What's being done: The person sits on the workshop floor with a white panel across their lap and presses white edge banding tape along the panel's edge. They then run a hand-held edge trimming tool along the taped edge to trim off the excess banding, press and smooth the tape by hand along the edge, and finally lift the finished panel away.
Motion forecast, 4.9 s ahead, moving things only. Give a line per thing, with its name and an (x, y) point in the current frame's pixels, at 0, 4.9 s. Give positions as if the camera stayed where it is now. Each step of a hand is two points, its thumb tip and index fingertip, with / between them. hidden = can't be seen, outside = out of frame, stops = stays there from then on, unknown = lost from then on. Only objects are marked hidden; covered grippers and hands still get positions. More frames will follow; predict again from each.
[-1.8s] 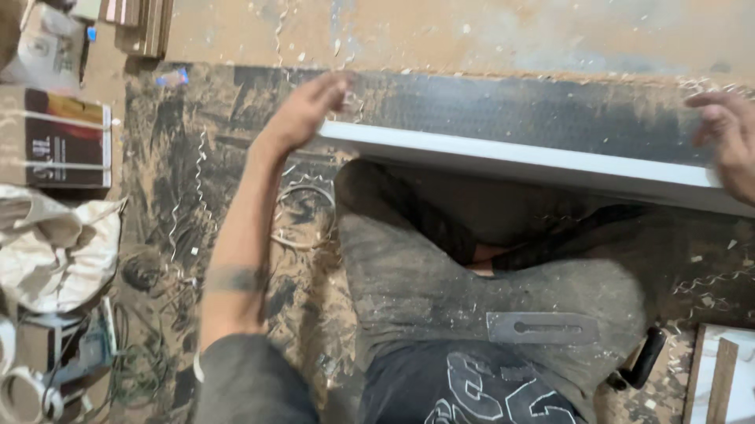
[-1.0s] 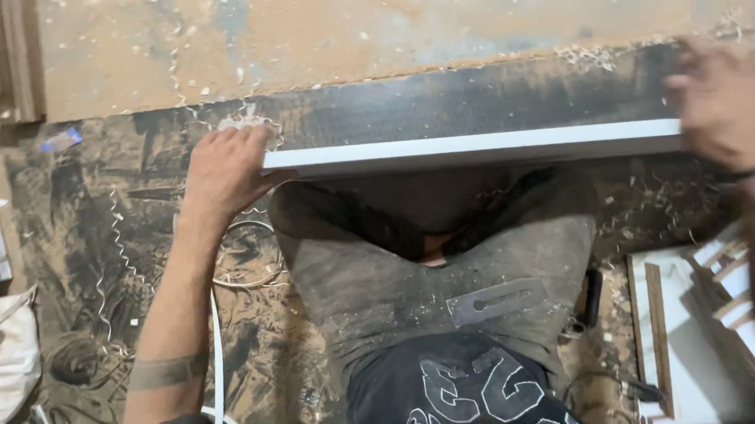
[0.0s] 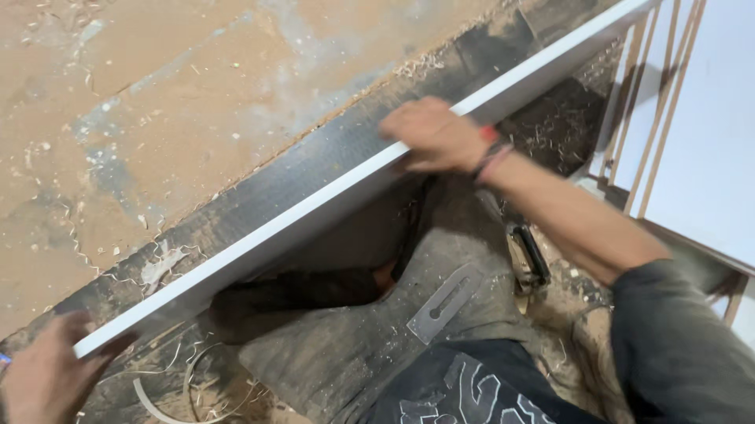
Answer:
long white panel: (372, 177) (368, 213)
left hand: (143, 335)/(93, 315) (585, 64)/(590, 48)
right hand: (403, 163)/(388, 134) (633, 71)/(581, 49)

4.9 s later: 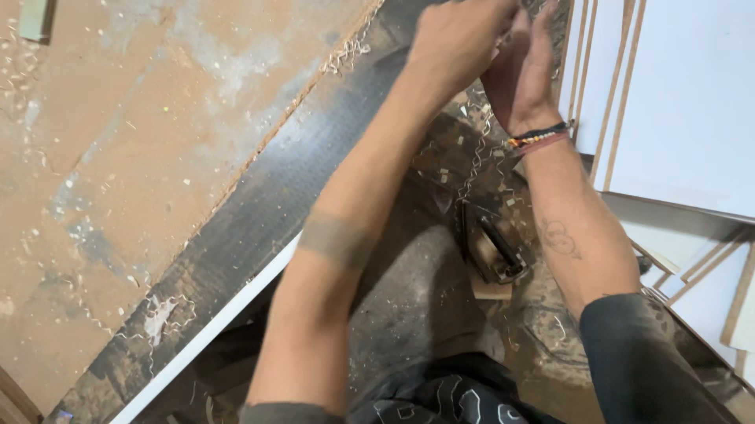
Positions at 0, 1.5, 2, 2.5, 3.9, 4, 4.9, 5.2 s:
long white panel: (295, 253) (288, 236) (290, 240) (247, 272) (247, 268) (240, 280) (218, 310) (219, 328)
slotted metal trimming blade: hidden (382, 11) (372, 26) hidden (254, 137) (240, 151) (92, 321) (62, 359)
left hand: (495, 24)/(498, 1) (295, 237)/(261, 248) (300, 237)/(265, 252) (207, 331)/(158, 331) (149, 384)/outside (138, 398)/outside (138, 381)/outside (142, 378)/outside
right hand: (552, 19)/outside (395, 82)/(374, 101) (381, 130)/(358, 133) (298, 178)/(294, 193) (266, 205)/(263, 217) (260, 218)/(253, 229) (106, 374)/(106, 380) (81, 413)/(82, 411)

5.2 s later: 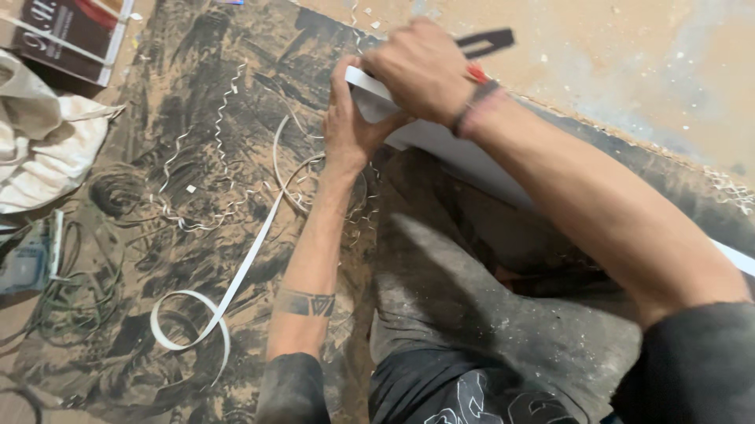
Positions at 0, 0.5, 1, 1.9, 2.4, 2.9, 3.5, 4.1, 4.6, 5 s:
long white panel: (507, 188) (510, 188) (569, 194) (659, 248) (665, 238) (621, 221) (573, 207) (537, 191) (556, 203) (580, 222)
slotted metal trimming blade: (470, 47) (423, 28) (568, 220) (535, 346) stops
reddish sandpaper piece: hidden hidden hidden hidden (754, 349) outside (720, 259) (591, 186) (323, 73) outside
left hand: (413, 116)/(346, 53) (406, 111)/(329, 54) (427, 129)/(428, 97) (593, 208)/(603, 192) (548, 182)/(545, 160) (426, 131)/(419, 69) (371, 112)/(348, 78) (383, 120)/(360, 90) (374, 102)/(366, 86) (374, 119)/(355, 95)
right hand: (389, 75)/(386, 74) (353, 63)/(353, 60) (577, 221)/(570, 207) (596, 311)/(605, 306) outside outside (697, 275)/(693, 217) (570, 207)/(563, 159) (338, 103)/(331, 52) (731, 280)/(725, 239)

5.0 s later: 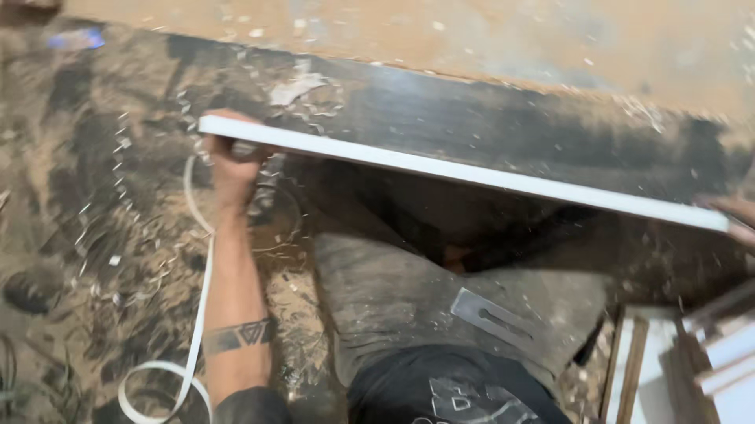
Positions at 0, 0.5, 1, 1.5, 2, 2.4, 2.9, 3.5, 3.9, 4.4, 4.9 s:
long white panel: (507, 194) (498, 193) (515, 194) (507, 190) (568, 194) (538, 198) (520, 183) (519, 179) (507, 160) (450, 153) (428, 144)
reddish sandpaper piece: (729, 214) (533, 176) (328, 154) (625, 194) (368, 186) hidden hidden hidden (408, 97) (466, 102) (535, 114)
left hand: (278, 145)/(249, 127) (261, 138)/(228, 124) (256, 134)/(225, 123) (261, 135)/(226, 123) (311, 217)/(261, 143) (474, 245)/(495, 199) (268, 94)/(250, 53) (260, 99)/(218, 62) (435, 133)/(419, 90) (467, 131)/(468, 87) (532, 160)/(539, 112)
right hand: (650, 214)/(640, 174) (538, 208)/(535, 163) (348, 191)/(351, 140) (602, 218)/(600, 180) (396, 192)/(383, 170) (637, 175)/(637, 170) (642, 159)/(624, 179) (644, 156)/(621, 180) (643, 167)/(647, 178) (562, 164)/(589, 151) (585, 170)/(612, 161)

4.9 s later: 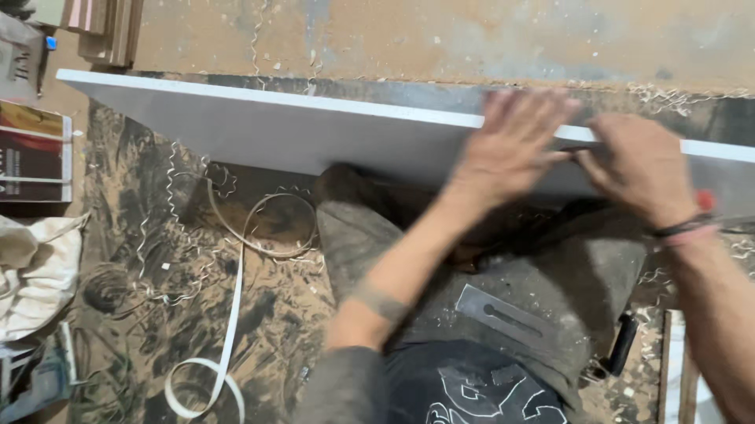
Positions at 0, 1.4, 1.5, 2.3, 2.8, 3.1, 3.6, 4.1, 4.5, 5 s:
long white panel: (425, 144) (436, 151) (439, 153) (413, 153) (399, 149) (384, 145) (359, 145) (359, 143) (361, 154) (346, 140)
reddish sandpaper piece: (519, 101) hidden hidden hidden hidden hidden (509, 134) (578, 137) stops
left hand: (523, 147)/(522, 99) (343, 107)/(350, 97) (366, 117)/(376, 103) (619, 177)/(614, 158) (419, 142)/(414, 134) (359, 127)/(361, 121) (505, 155)/(496, 141) (597, 180)/(597, 140) (251, 102)/(241, 71) (229, 84)/(203, 52)
right hand: (586, 154)/(613, 143) (590, 175)/(646, 159) (586, 177)/(644, 156) (672, 183)/(721, 187) (544, 165)/(593, 156) (574, 168)/(636, 163) (613, 179)/(668, 166) (635, 176)/(686, 165) (609, 188)/(672, 178) (608, 172)/(672, 172)

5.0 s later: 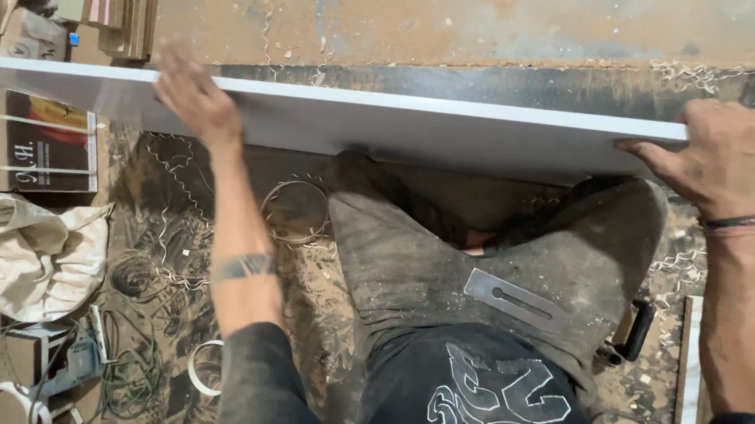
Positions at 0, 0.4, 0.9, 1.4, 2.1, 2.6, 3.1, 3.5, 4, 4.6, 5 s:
long white panel: (354, 124) (348, 129) (376, 125) (385, 128) (407, 134) (393, 138) (388, 127) (401, 122) (395, 130) (402, 135) (405, 131)
reddish sandpaper piece: (588, 112) (587, 112) (588, 114) (590, 133) (591, 161) (562, 169) (704, 129) (647, 126) hidden hidden hidden
left hand: (237, 69)/(211, 38) (580, 159)/(585, 110) (599, 155)/(595, 105) (227, 68)/(228, 29) (535, 121)/(534, 103) (490, 137)/(486, 113) (460, 125)/(431, 95) (453, 123)/(429, 93) (449, 127)/(429, 98) stops
right hand: (623, 149)/(692, 147) (624, 158)/(692, 157) (622, 149)/(681, 145) (611, 152)/(676, 138) (626, 180)/(626, 156) (585, 182)/(573, 155) (658, 129)/(747, 83) (601, 115)/(664, 55) (649, 125)/(693, 79) (644, 122)/(698, 78) (665, 113)/(724, 62)

